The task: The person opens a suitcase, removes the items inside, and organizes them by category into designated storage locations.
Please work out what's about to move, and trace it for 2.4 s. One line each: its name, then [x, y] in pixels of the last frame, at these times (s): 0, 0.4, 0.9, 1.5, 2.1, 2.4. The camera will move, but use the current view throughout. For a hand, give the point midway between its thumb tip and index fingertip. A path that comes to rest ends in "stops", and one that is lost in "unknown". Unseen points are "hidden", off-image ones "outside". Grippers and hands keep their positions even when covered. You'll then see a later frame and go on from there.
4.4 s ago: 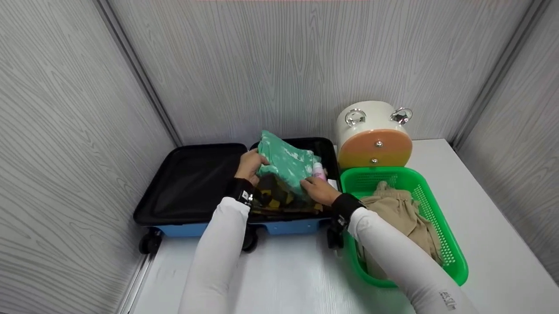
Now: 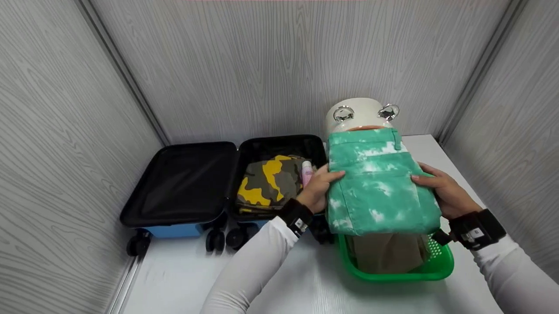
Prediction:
green tie-dye garment: hidden [386, 208] [384, 219] [384, 225] [381, 228] [378, 228]

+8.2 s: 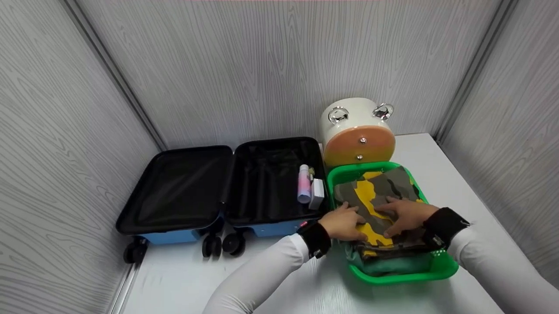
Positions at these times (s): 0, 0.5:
left hand: [363, 225] [337, 195]
right hand: [375, 218] [353, 201]

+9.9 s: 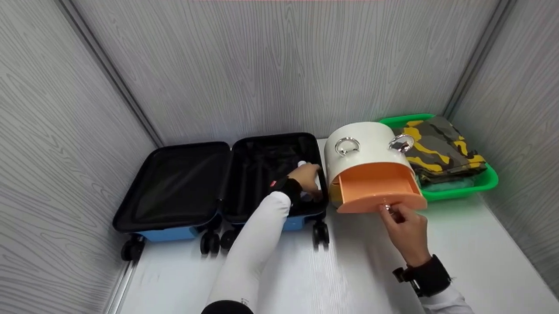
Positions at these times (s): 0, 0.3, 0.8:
small white box: [317, 182] [309, 176] [333, 172]
left hand: [316, 179] [305, 169] [317, 160]

